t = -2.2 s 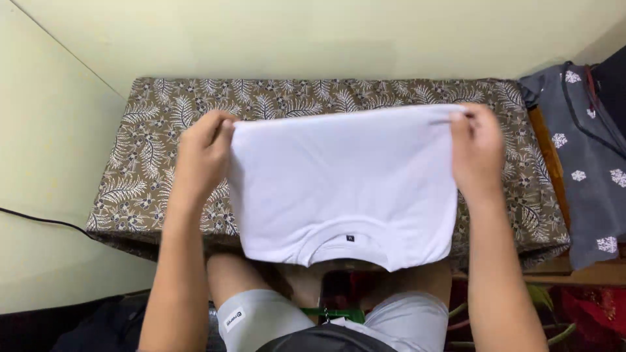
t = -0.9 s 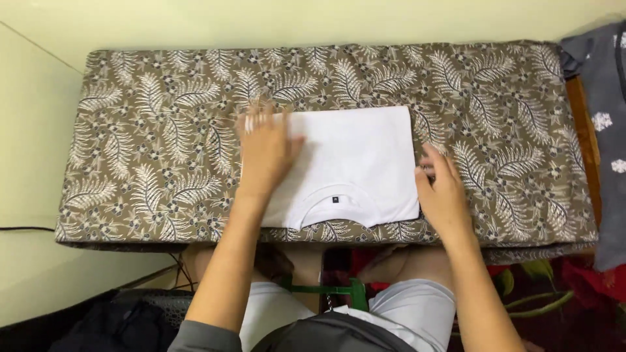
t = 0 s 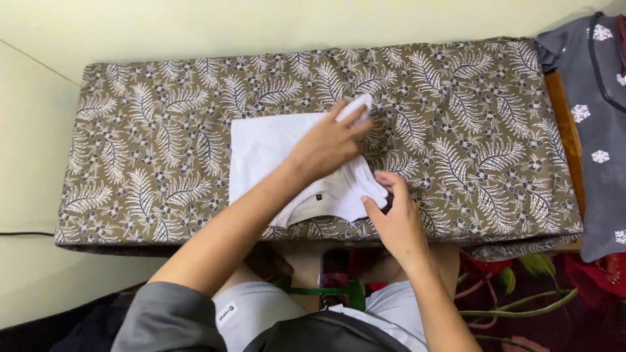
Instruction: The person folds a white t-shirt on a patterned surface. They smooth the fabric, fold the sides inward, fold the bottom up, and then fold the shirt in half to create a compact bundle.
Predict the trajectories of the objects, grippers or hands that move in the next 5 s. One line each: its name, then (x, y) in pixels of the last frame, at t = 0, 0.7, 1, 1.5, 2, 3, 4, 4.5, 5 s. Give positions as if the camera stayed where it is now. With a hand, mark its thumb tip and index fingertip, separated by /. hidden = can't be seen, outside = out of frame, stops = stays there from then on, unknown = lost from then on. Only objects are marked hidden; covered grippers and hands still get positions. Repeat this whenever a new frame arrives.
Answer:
white t-shirt: (305, 168) (262, 171) (244, 171) (200, 138) (232, 180) (301, 167) (303, 176) stops
left hand: (354, 146)/(354, 147) (227, 171)/(238, 168) (203, 133)/(208, 130) (84, 126)/(84, 117) (131, 164)/(140, 155) (219, 176)/(214, 188) (222, 209)/(218, 215) (226, 131)/(224, 139) (224, 131)/(226, 140)
right hand: (364, 199)/(378, 175) (292, 217)/(282, 192) (292, 210)/(298, 190) (247, 199)/(254, 153) (339, 164)/(340, 143) (381, 188)/(398, 182) (385, 207)/(394, 206) (365, 131)/(377, 130) (370, 114)/(376, 115)

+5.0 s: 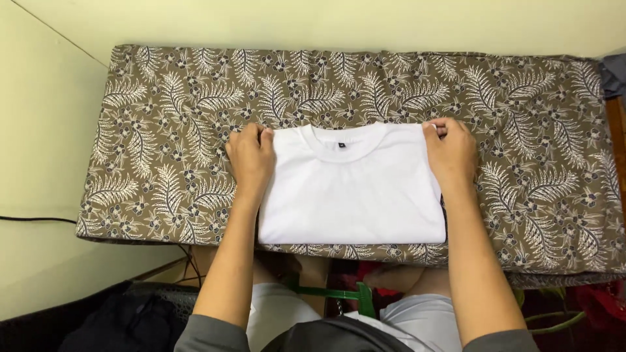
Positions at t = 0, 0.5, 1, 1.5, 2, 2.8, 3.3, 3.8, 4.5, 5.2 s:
white t-shirt: (350, 186) (354, 185) (350, 189) (349, 190) (348, 191) (338, 188) (339, 187) (339, 190) (336, 191) (339, 187)
left hand: (267, 130)/(268, 139) (264, 173)/(258, 183) (266, 159)/(257, 168) (266, 172)/(259, 178) (264, 180)/(261, 183) (406, 158)/(426, 146) (423, 151)/(426, 146) (404, 137)/(403, 129) (412, 137)/(413, 127) (423, 148)/(423, 149)
right hand: (426, 128)/(430, 129) (441, 185)/(449, 187) (432, 154)/(439, 150) (447, 156)/(446, 155) (433, 168)/(440, 166) (424, 211)/(431, 207) (437, 209)/(435, 211) (423, 176)/(432, 169) (426, 200)/(428, 191) (431, 235)/(435, 235)

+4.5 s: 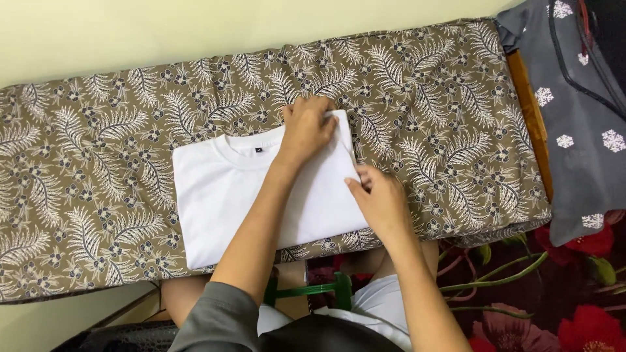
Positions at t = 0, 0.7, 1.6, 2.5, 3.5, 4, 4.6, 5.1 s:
white t-shirt: (268, 190) (270, 185) (284, 186) (277, 194) (268, 190) (77, 184) (61, 185) (40, 185)
left hand: (334, 121)/(333, 111) (343, 130)/(344, 131) (202, 183)/(190, 186) (201, 171)/(187, 167) (181, 208)/(175, 205) (15, 270)/(9, 274) (49, 268)/(50, 267) (15, 252)/(12, 250)
right hand: (349, 180)/(353, 171) (363, 213)/(369, 212) (348, 155)/(370, 143) (337, 137)/(348, 114) (341, 157)/(352, 148) (132, 82)/(123, 61) (105, 102)/(105, 88) (87, 123)/(83, 83)

